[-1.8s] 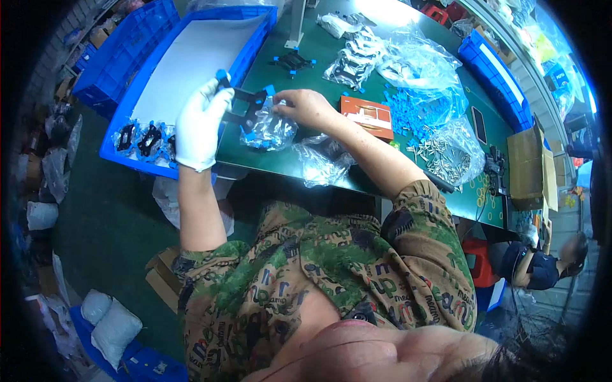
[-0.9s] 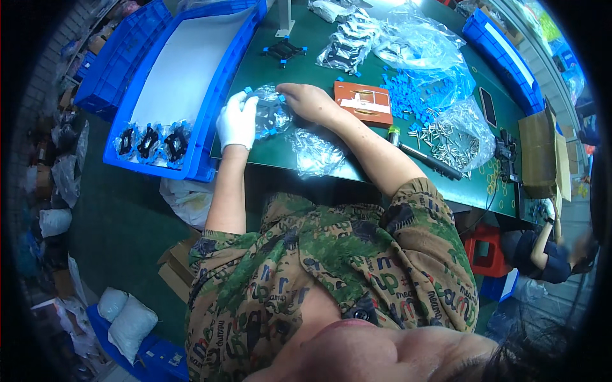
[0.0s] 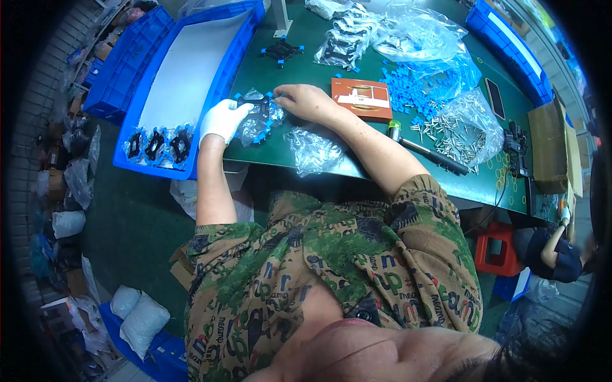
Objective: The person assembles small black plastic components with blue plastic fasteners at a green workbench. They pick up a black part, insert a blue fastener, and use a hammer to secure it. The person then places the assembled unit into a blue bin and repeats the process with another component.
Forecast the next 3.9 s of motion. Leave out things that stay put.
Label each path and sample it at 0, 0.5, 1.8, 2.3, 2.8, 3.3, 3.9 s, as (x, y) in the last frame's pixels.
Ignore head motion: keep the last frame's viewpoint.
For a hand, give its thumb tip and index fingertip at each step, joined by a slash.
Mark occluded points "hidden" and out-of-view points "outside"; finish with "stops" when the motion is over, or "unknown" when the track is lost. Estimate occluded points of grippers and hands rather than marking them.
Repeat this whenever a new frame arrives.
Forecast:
small clear plastic bag: hidden hidden hidden hidden hidden (356, 78) (255, 141)
left hand: (249, 106)/(237, 109) (246, 113)/(236, 126) (250, 129)/(229, 108) (269, 117)/(257, 98) (271, 127)/(262, 107) (280, 117)/(264, 88) (254, 122)/(248, 113)
right hand: (278, 101)/(277, 96) (278, 101)/(277, 98) (278, 101)/(277, 96) (324, 39)/(320, 37) (425, 37)/(432, 38) (376, 67)/(367, 70) (281, 116)/(278, 116)

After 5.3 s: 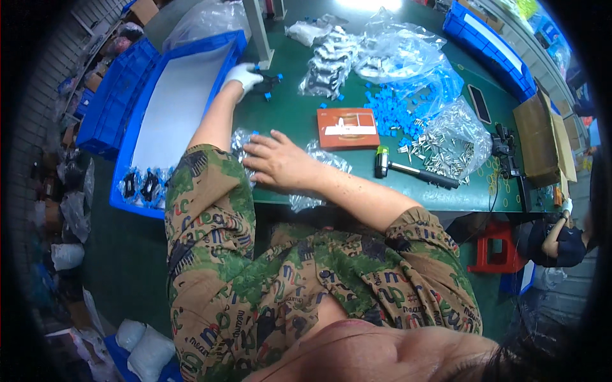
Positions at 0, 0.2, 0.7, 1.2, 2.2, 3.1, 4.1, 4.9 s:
black bracket with blue corner clips: (264, 83) (240, 70) (234, 145) (235, 140) (245, 144) (248, 146) (251, 144) (257, 146)
left hand: (263, 79)/(257, 66) (235, 72)/(231, 67) (221, 157)/(213, 155) (221, 147)/(215, 143) (237, 146)/(228, 140) (246, 149)/(238, 142) (246, 149)/(244, 122) (258, 149)/(257, 121)
right hand: (253, 179)/(246, 161) (253, 170)/(246, 154) (268, 138)/(264, 132) (270, 136)/(267, 130) (271, 138)/(267, 133) (273, 144)/(268, 139) (271, 136)/(266, 132) (276, 138)/(272, 132)

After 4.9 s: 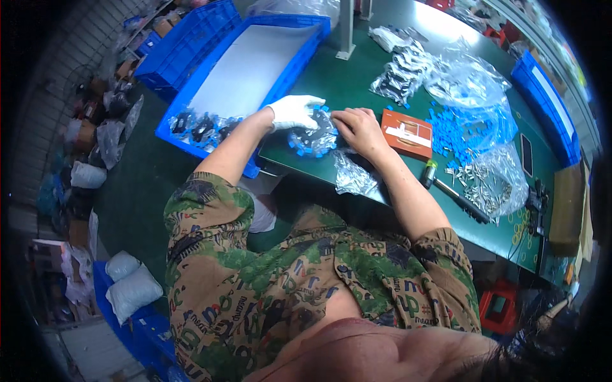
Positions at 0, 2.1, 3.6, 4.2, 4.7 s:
black bracket with blue corner clips: (315, 127) hidden (246, 98) stops
stack of plastic-wrapped brackets with blue clips: (313, 135) (264, 97) (246, 101) stops
black X-shaped bracket: hidden hidden (352, 163) (358, 147) (345, 153)
small clear plastic bag: hidden hidden (353, 164) (355, 143) (347, 154)
left hand: (316, 128)/(322, 104) (271, 99)/(272, 89) (328, 191)/(329, 176) (343, 150)/(339, 137) (335, 157)/(343, 139)
right hand: (337, 123)/(334, 116) (341, 132)/(336, 124) (357, 144)/(357, 135) (378, 136)/(382, 123) (362, 152)/(362, 163)

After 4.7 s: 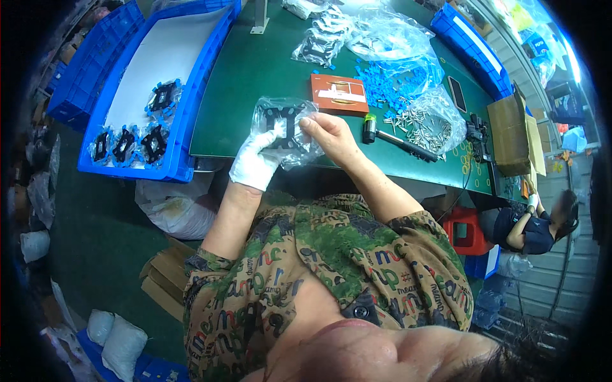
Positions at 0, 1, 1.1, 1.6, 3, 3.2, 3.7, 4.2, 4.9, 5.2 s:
black X-shaped bracket: (283, 127) (278, 132) (280, 134) (286, 141) (271, 133) (261, 126) (333, 157) (348, 164) (353, 159) (346, 162)
small clear plastic bag: (284, 127) (282, 124) (281, 127) (303, 134) (389, 42) (383, 48) hidden hidden hidden hidden
left hand: (274, 133)/(277, 112) (272, 140)/(272, 119) (268, 139)/(270, 115) (279, 149)/(275, 110) (252, 129)/(259, 118) (246, 126)/(243, 106) (337, 158)/(337, 143) (340, 160)/(344, 148) (356, 163)/(355, 168) (351, 167)/(349, 170)
right hand: (301, 121)/(302, 133) (297, 137)/(297, 151) (308, 136)/(307, 152) (318, 146)/(316, 157) (390, 43)/(392, 42) (387, 48)/(392, 45) (410, 134)/(406, 126) (401, 127)/(403, 123) (365, 145)/(360, 130) (356, 155)/(352, 141)

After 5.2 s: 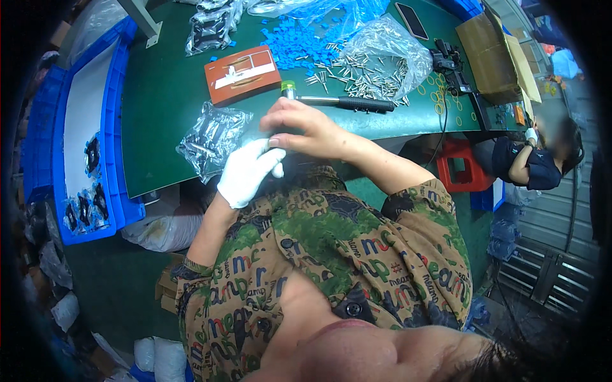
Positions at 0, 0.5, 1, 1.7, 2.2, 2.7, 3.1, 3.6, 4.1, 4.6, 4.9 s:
black X-shaped bracket: (273, 148) (276, 179) (274, 175) (280, 182) (281, 182) (282, 192) (287, 189) hidden hidden hidden (254, 155)
small blue plastic clip: hidden hidden hidden hidden (298, 61) (293, 121) (290, 177) (291, 184) (290, 188) hidden hidden
left hand: (278, 154)/(282, 154) (278, 183)/(284, 185) (275, 182)/(278, 182) (281, 187)/(283, 190) (283, 187)/(284, 191) (284, 192)/(283, 190) (285, 197)/(284, 195) (287, 200)/(285, 198) (289, 200)/(287, 199) (253, 176)/(264, 175) (246, 166)/(252, 147)
right hand: (274, 141)/(263, 128) (285, 173)/(274, 166) (289, 164)/(277, 155) (318, 73)/(308, 69) (302, 78)/(297, 70) (282, 187)/(280, 183) (294, 181)/(294, 177) (297, 187)/(302, 185) (292, 191)/(311, 199) (314, 91)/(311, 84) (313, 76)/(309, 69)

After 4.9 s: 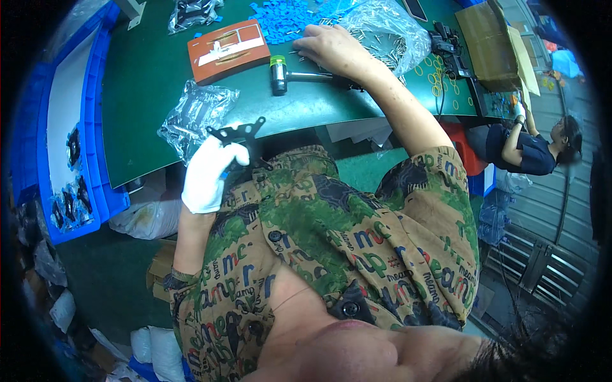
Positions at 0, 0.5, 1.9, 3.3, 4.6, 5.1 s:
black X-shaped bracket: (238, 137) (248, 139) (260, 161) (267, 170) (274, 174) (274, 173)
small blue plastic clip: hidden hidden hidden (305, 43) hidden (276, 163)
left hand: (230, 149)/(236, 127) (252, 145)/(256, 135) (257, 164)/(267, 165) (267, 172)/(264, 180) (272, 176)/(269, 177) (273, 179)/(271, 179)
right hand: (303, 51)/(299, 44) (294, 88)/(291, 83) (270, 150)/(260, 143) (308, 39)/(311, 36) (278, 165)/(282, 160) (279, 169)/(284, 166)

